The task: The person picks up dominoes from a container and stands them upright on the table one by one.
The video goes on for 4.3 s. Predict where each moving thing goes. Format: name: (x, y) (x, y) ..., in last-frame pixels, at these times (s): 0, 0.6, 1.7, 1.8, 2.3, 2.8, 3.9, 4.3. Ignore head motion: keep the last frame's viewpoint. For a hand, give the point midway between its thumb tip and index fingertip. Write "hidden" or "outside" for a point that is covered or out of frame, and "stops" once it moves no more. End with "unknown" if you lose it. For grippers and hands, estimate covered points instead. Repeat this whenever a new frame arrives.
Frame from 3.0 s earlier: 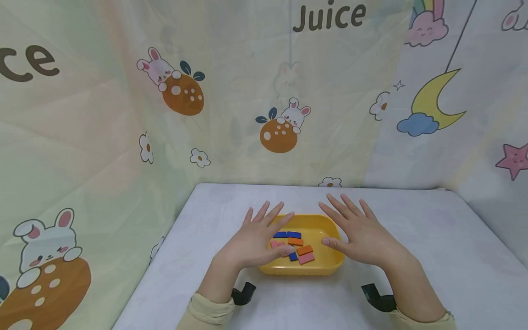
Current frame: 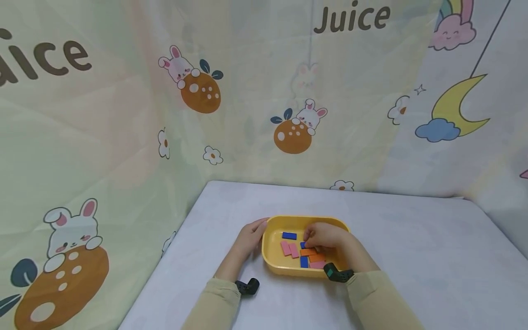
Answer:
blue domino: (304, 245) (305, 242) (359, 230) (364, 235) (369, 244) stops
right hand: (307, 246) (307, 245) (360, 230) (365, 235) (371, 245) (371, 247) (376, 233) (353, 220)

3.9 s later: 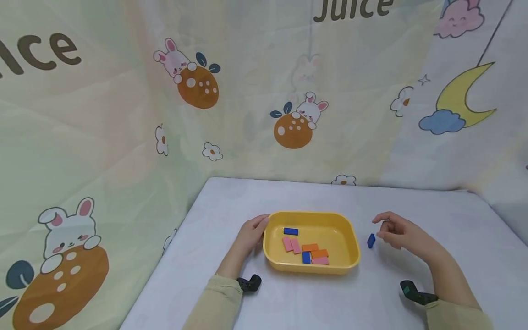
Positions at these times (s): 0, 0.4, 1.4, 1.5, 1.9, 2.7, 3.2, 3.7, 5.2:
blue domino: (291, 231) (291, 231) (289, 233) (289, 234) (289, 236) (292, 236) (301, 219) (351, 220) (390, 241)
right hand: (378, 229) (355, 215) (294, 236) (294, 237) (294, 239) (296, 240) (304, 227) (351, 225) (393, 244)

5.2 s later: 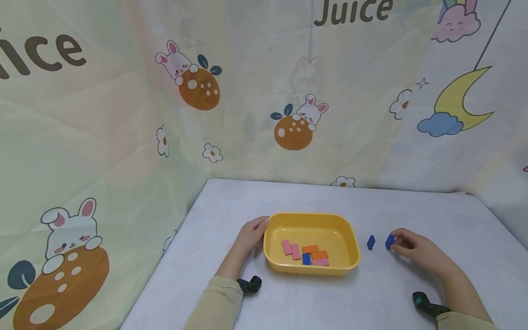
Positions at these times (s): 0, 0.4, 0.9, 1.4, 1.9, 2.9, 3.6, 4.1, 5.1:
pink domino: (287, 247) (287, 247) (287, 247) (287, 247) (287, 247) (287, 247) (284, 242) (282, 242) (283, 233)
right hand: (393, 244) (392, 245) (393, 245) (397, 239) (366, 222) (286, 240) (284, 243) (286, 243) (289, 234)

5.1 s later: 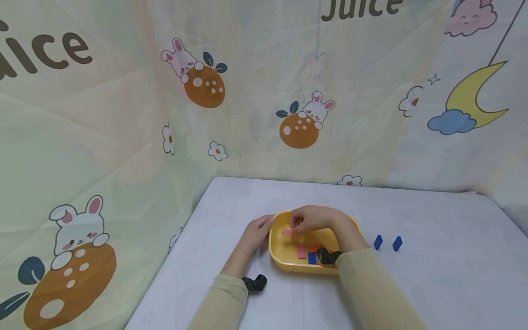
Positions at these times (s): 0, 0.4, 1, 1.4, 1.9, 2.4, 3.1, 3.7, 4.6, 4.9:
pink domino: (288, 232) (309, 214) (382, 221) (413, 228) (416, 242) stops
right hand: (294, 233) (311, 220) (383, 224) (414, 231) (417, 245) (416, 247) (417, 248) (420, 234) (314, 230) (299, 242)

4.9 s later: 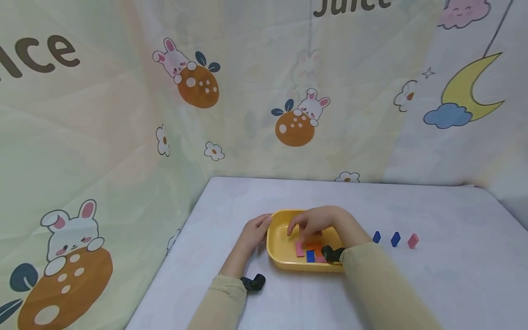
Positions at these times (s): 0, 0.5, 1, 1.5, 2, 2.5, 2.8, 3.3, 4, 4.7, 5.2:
pink domino: (299, 249) (299, 251) (294, 245) (294, 242) (295, 231) (309, 214) (335, 220) (379, 249) (386, 263) stops
right hand: (297, 240) (300, 246) (296, 245) (298, 245) (298, 233) (310, 219) (337, 227) (380, 253) (387, 268) stops

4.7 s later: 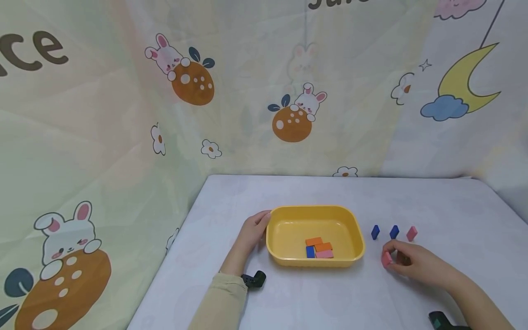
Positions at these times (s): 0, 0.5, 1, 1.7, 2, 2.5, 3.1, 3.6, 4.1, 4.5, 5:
orange domino: (314, 241) (314, 241) (314, 241) (314, 241) (314, 241) (312, 241) (302, 236) (300, 234) (299, 228) (304, 213) (341, 214)
right hand: (387, 265) (387, 264) (389, 251) (327, 225) (316, 228) (307, 234) (299, 231) (303, 238) (303, 232) (306, 218) (344, 221)

